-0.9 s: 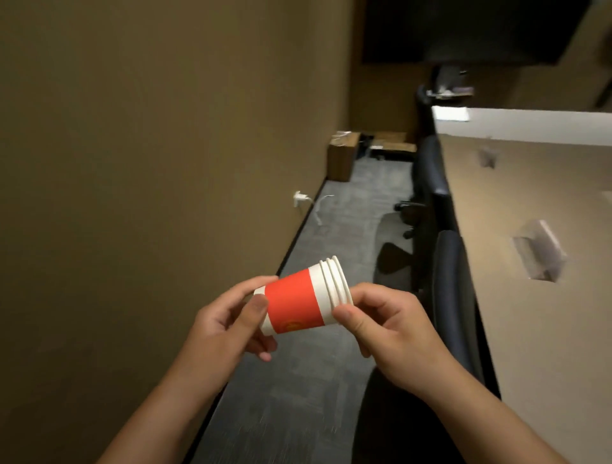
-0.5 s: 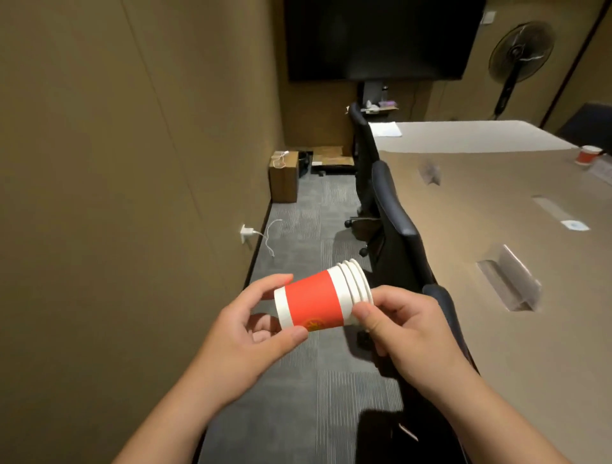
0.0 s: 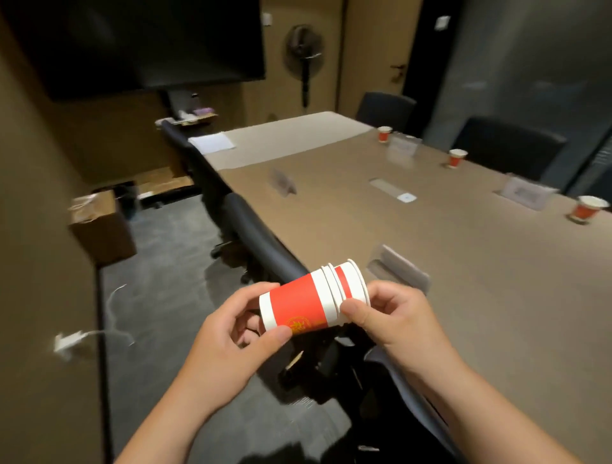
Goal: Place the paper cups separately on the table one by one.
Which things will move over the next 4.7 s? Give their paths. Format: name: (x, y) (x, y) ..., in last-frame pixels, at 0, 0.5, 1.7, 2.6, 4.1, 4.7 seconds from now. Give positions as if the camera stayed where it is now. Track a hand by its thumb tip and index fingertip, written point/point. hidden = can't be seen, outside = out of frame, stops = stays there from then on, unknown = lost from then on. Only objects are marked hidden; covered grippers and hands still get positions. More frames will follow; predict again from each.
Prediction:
red and white paper cup: (350, 286) (453, 229) (459, 332) stops
red and white paper cup: (334, 291) (406, 253) (309, 192) (316, 213) stops
red and white paper cup: (297, 304) (375, 242) (284, 182) (267, 155) (261, 160) (264, 164)
clear acrylic name card holder: (283, 182) (283, 182) (283, 182) (283, 182) (281, 187) (285, 196)
left hand: (287, 332)/(282, 289) (360, 256)/(366, 232) (272, 192)/(281, 172) (257, 160)/(264, 148) (258, 164)/(270, 149) (259, 166)/(271, 158)
right hand: (335, 303)/(347, 313) (467, 227)/(463, 225) (291, 185)/(287, 182) (305, 203)/(313, 199) (273, 166)/(286, 161) (279, 176)/(284, 171)

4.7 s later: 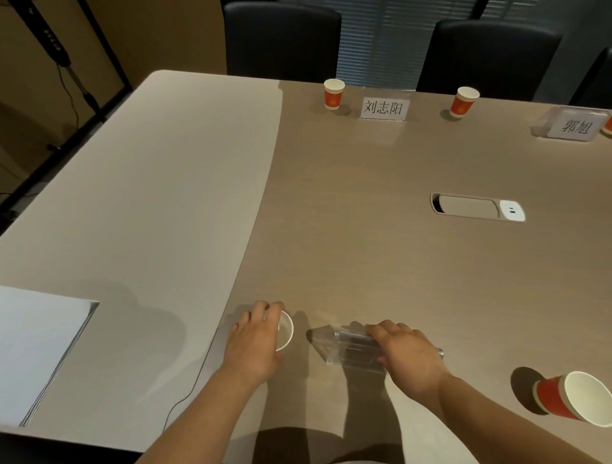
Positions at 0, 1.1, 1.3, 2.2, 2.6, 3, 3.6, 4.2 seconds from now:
red and white paper cup: (572, 397) (572, 397) (582, 394) (533, 381) (540, 380) stops
clear acrylic name card holder: (367, 348) (375, 347) (356, 338) (338, 340) (338, 326) (338, 326) hidden hidden
left hand: (282, 349)/(284, 305) (415, 395)/(425, 364) (433, 376)/(442, 335) (431, 366)/(434, 322) outside/(597, 424) outside outside outside
right hand: (381, 352)/(365, 325) outside (601, 449)/(592, 426) (556, 403)/(542, 350) outside outside outside outside

